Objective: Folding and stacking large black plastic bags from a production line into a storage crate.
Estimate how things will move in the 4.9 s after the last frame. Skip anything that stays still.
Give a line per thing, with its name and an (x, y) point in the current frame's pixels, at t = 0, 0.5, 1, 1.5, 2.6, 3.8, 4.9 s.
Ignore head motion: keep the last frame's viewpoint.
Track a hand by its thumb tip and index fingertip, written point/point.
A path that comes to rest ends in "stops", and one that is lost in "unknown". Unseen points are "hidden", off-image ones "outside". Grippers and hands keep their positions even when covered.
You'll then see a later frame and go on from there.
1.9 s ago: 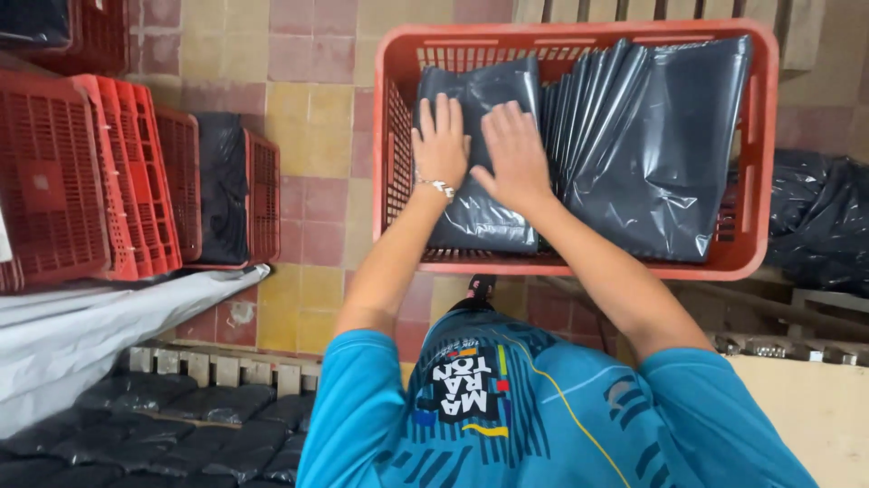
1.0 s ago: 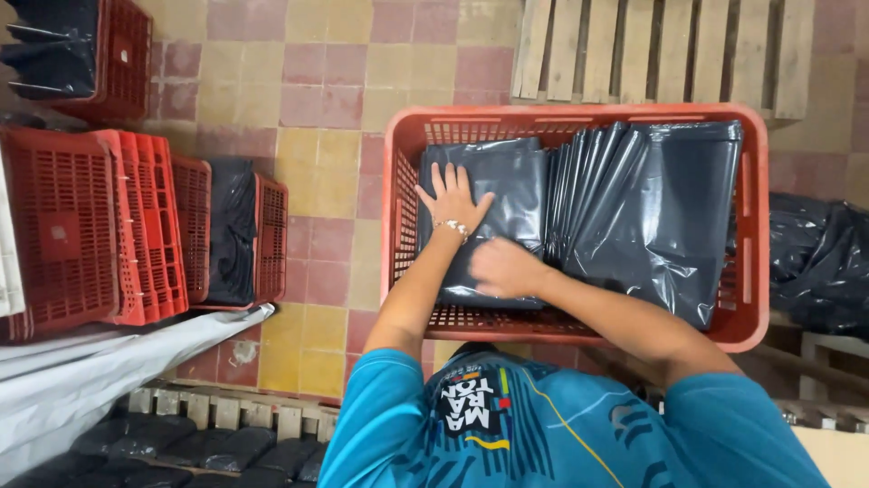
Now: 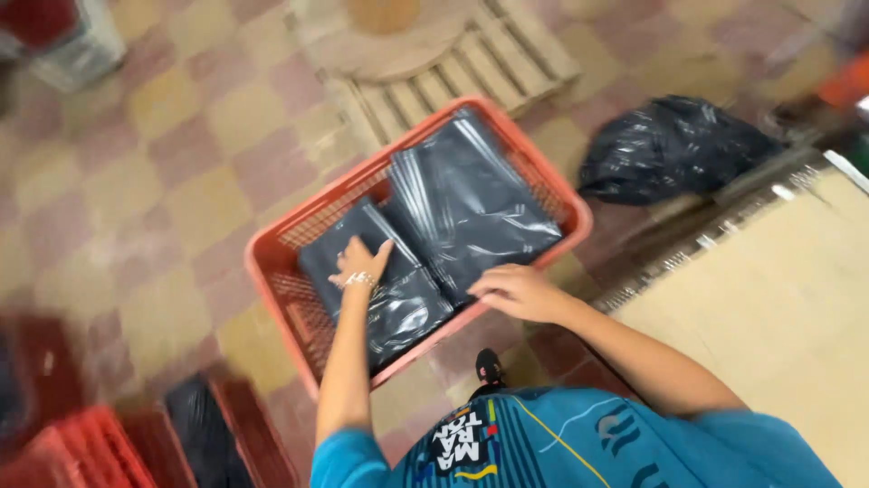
left hand: (390, 242)/(355, 238) (729, 443)/(729, 405) outside (838, 471)/(841, 436) outside outside (658, 355)/(634, 343)
right hand: (481, 300)/(475, 296) outside/(845, 480) outside outside outside outside outside

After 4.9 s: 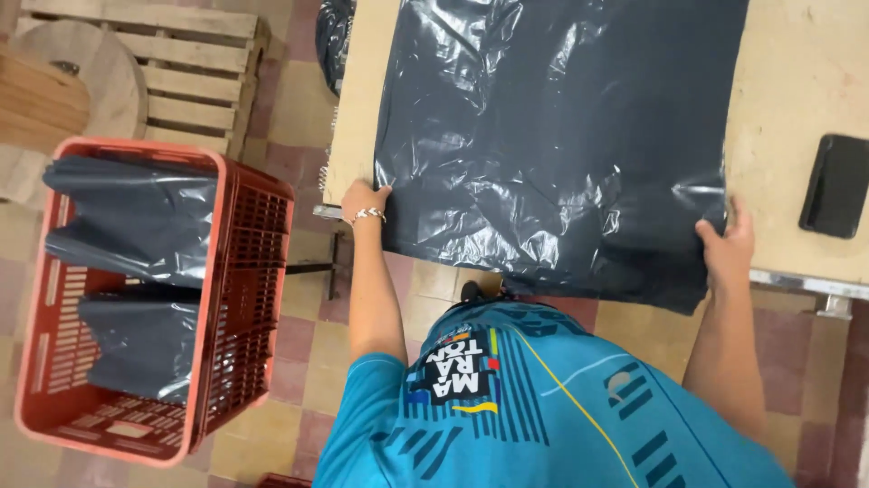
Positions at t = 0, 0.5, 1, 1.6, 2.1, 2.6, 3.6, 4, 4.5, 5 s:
large black plastic bag: (557, 136) (566, 142) (548, 229) (582, 23) (586, 35) (574, 75) (572, 68) (573, 72) (565, 82) (567, 81)
left hand: (389, 187)/(369, 195) (379, 178)/(380, 180) (344, 203)/(339, 172) (414, 101)/(390, 116) (383, 144)/(383, 159) (372, 178)/(374, 180) (512, 137)/(510, 94) (540, 92)/(540, 53) (539, 17)/outside (565, 20)/outside
right hand: (699, 221)/(733, 195) (729, 217)/(770, 181) unknown

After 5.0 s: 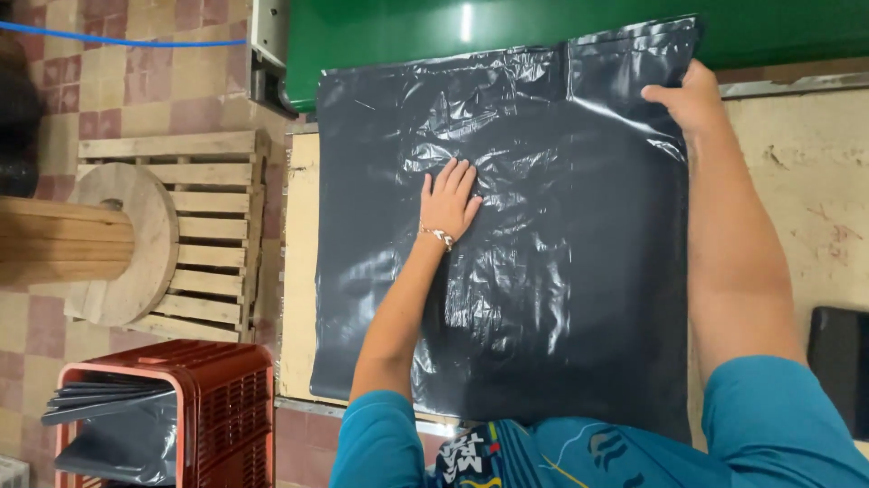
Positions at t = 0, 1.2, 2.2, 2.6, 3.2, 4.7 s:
large black plastic bag: (502, 237) (502, 277) (489, 329) (486, 333) (507, 324) (543, 360)
left hand: (479, 197)/(473, 168) (403, 195)/(395, 166) (333, 359)/(330, 356) (401, 364)/(392, 342) (458, 313)/(446, 280) (459, 298)/(470, 309)
right hand: (644, 92)/(656, 70) (542, 205)/(554, 162) (641, 394)/(628, 400) (496, 382)/(513, 352) (458, 316)/(483, 276) (510, 413)/(502, 404)

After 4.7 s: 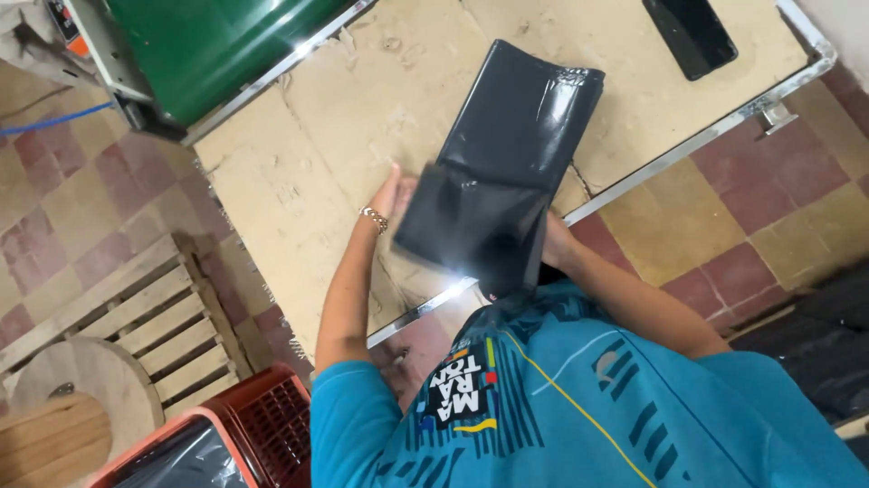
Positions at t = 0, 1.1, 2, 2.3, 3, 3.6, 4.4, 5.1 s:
large black plastic bag: (505, 169) (514, 149) (404, 322) outside outside outside outside outside
left hand: (411, 170)/(428, 183) (483, 105)/(466, 97) (387, 414)/(378, 425) outside outside outside outside outside
right hand: (508, 226)/(499, 229) (577, 149)/(588, 140) (412, 223)/(398, 221) (329, 396)/(296, 394) outside outside outside (293, 464)/(290, 467)

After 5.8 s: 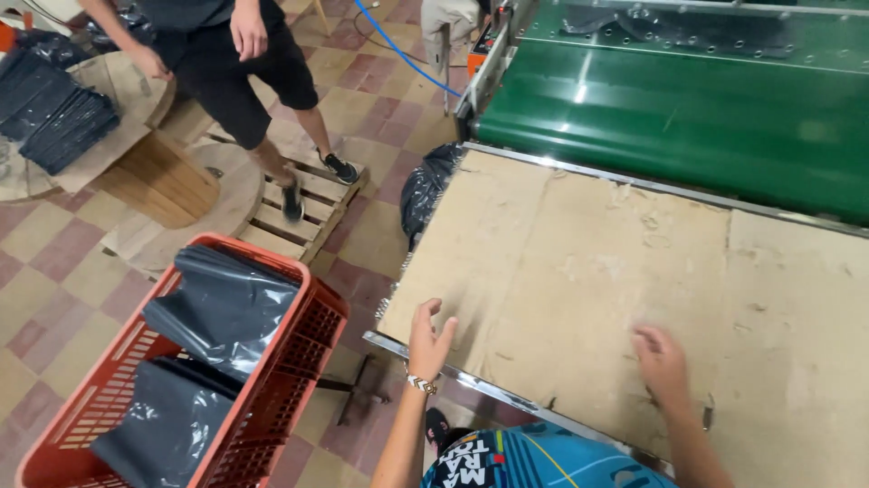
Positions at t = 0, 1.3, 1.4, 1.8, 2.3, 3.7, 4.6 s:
large black plastic bag: hidden hidden hidden (676, 63) (665, 124) (581, 340) (594, 343)
left hand: (453, 319)/(440, 301) (538, 281)/(530, 271) (558, 268)/(550, 263) (624, 198)/(617, 202) (606, 171)/(614, 178) (421, 352)/(400, 351) (398, 348)/(396, 356)
right hand: (636, 336)/(635, 327) (710, 372)/(736, 360) (709, 373)/(738, 360) (708, 369)/(735, 357) (720, 369)/(743, 358) (721, 345)/(733, 337) (719, 443)/(768, 426)

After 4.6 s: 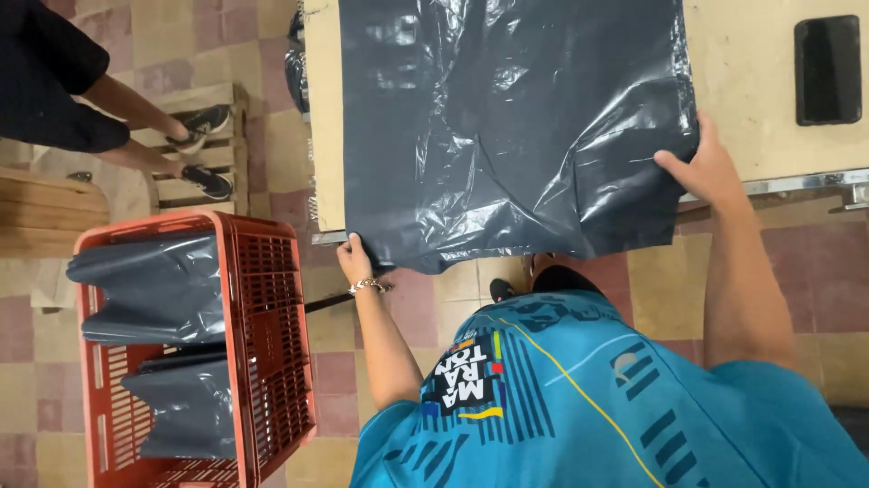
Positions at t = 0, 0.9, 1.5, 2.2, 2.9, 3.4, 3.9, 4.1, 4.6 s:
large black plastic bag: (516, 122) (545, 191) outside outside (525, 44) (527, 36) (528, 14) stops
left hand: (351, 234)/(355, 243) (302, 149)/(299, 164) (381, 120)/(360, 132) (371, 165)/(373, 175) (480, 195)/(466, 170) (472, 141)/(444, 105) (496, 31)/outside (496, 16)/outside (486, 4)/outside
right hand: (658, 152)/(698, 114) outside/(864, 91) (743, 57)/(752, 56) (721, 89)/(732, 74) (583, 183)/(579, 160) (572, 126)/(589, 82) (534, 39)/(534, 3) outside outside

